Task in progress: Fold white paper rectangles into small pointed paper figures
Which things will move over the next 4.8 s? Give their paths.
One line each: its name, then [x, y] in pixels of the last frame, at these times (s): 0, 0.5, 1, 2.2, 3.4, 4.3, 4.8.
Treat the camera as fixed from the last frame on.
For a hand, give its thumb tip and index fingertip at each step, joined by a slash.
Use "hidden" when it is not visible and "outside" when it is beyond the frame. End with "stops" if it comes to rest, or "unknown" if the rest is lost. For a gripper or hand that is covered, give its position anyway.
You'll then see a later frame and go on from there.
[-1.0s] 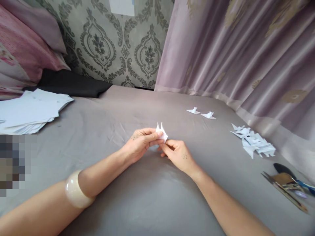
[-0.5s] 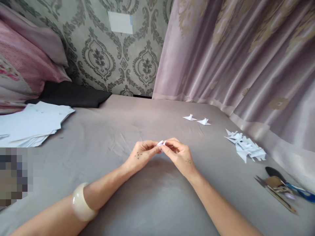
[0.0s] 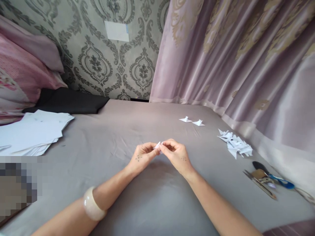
folded white paper figure: [158, 146] [161, 150] [163, 150] [163, 151] [160, 144] [161, 148] [162, 149]
left hand: [163, 149]/[162, 150] [164, 150]/[164, 154] [165, 151]/[165, 152] [166, 153]/[167, 156] [159, 147]/[160, 145] [159, 151]/[164, 148] [158, 150]/[164, 148]
right hand: [160, 146]/[160, 147] [161, 147]/[161, 148] [166, 146]/[166, 150] [165, 148]/[165, 155] [165, 149]/[163, 146] [165, 147]/[164, 150] [163, 147]/[164, 152]

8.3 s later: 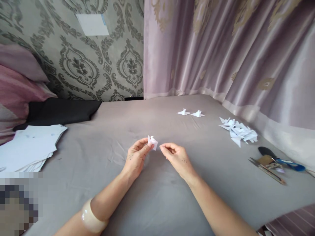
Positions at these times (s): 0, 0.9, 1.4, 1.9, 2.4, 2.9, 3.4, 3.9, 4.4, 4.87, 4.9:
folded white paper figure: [153, 143] [159, 146] [156, 146] [156, 146] [160, 150] [160, 152] [159, 153] [160, 154] [151, 150] [156, 149] [157, 149]
left hand: [154, 143]/[151, 140] [156, 147]/[153, 140] [158, 148]/[157, 148] [157, 149]/[159, 148] [156, 152]/[161, 149] [159, 153]/[162, 152] [159, 152]/[162, 152] [161, 153]/[161, 155] [154, 144]/[154, 148] [157, 146]/[157, 144] [158, 146]/[158, 144]
right hand: [161, 148]/[159, 148] [162, 147]/[160, 147] [162, 148]/[160, 147] [161, 150]/[159, 148] [161, 148]/[159, 151] [163, 150]/[160, 153] [161, 150]/[160, 154] [163, 150]/[162, 156] [164, 146]/[162, 148] [157, 151]/[156, 152] [158, 150]/[157, 152]

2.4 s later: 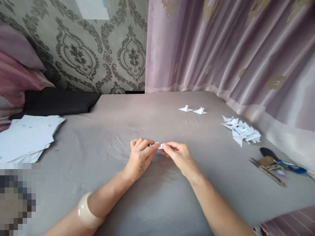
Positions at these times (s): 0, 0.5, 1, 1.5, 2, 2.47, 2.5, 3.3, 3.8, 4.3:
folded white paper figure: [160, 146] [160, 148] [159, 149] [159, 151] [151, 147] [156, 146] [157, 146] [159, 144] [157, 149] [157, 150]
left hand: [156, 148]/[161, 146] [159, 150]/[162, 149] [159, 149]/[162, 148] [161, 150]/[161, 152] [154, 140]/[153, 144] [157, 142]/[158, 140] [158, 143]/[158, 140] [158, 143]/[155, 141] [151, 150]/[156, 148] [152, 152]/[155, 149]
right hand: [162, 144]/[159, 148] [163, 147]/[160, 149] [162, 146]/[160, 150] [163, 147]/[162, 153] [164, 143]/[162, 144] [157, 147]/[156, 149] [158, 146]/[156, 148] [163, 143]/[163, 141] [163, 152]/[156, 148] [162, 152]/[158, 150]

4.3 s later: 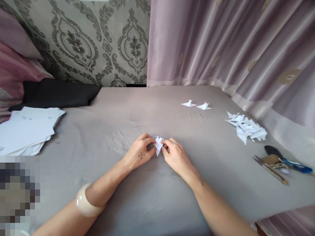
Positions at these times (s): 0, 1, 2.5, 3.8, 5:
folded white paper figure: [159, 145] [159, 145] [158, 145] [159, 143] [157, 138]
left hand: [154, 147]/[157, 144] [154, 144]/[156, 145] [155, 142]/[154, 145] [159, 152]/[156, 150] [157, 136]/[159, 140]
right hand: [164, 147]/[160, 145] [165, 144]/[160, 145] [163, 143]/[163, 146] [171, 150]/[165, 151] [161, 141]/[160, 141]

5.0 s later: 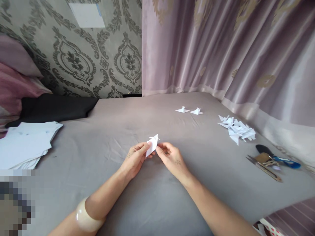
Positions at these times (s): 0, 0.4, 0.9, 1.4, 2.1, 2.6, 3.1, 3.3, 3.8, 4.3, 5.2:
folded white paper figure: [153, 145] [155, 148] [156, 154] [155, 153] [155, 153] [156, 150] [156, 150] [156, 150] [156, 148] stops
left hand: [152, 143]/[154, 147] [156, 146]/[157, 150] [152, 151]/[153, 158] [147, 154]/[151, 152] [148, 155]/[154, 152] [150, 153]/[153, 154] [151, 153]/[153, 153] [151, 153]/[153, 154] [151, 150]/[153, 153] [151, 150]/[151, 153] [150, 158]/[155, 159]
right hand: [157, 147]/[156, 147] [158, 148]/[157, 151] [160, 151]/[161, 157] [158, 151]/[159, 151] [163, 156]/[158, 153] [162, 158]/[158, 153] [162, 156]/[159, 153] [162, 156]/[159, 156] [161, 152]/[159, 155] [162, 151]/[161, 154] [162, 154]/[156, 152]

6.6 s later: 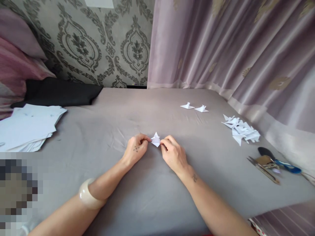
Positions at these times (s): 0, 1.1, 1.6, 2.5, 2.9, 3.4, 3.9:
folded white paper figure: [156, 140] [156, 142] [156, 143] [156, 144] [156, 142] [175, 106] [173, 106]
left hand: [144, 142]/[150, 142] [155, 142]/[155, 139] [155, 141]/[156, 142] [154, 141]/[156, 142] [148, 130]/[146, 129] [147, 132]/[147, 131] [147, 133]/[148, 132]
right hand: [163, 145]/[159, 146] [159, 145]/[157, 139] [160, 142]/[158, 144] [161, 145]/[160, 149] [162, 139]/[163, 143] [175, 109]/[178, 108] [172, 108]/[175, 106]

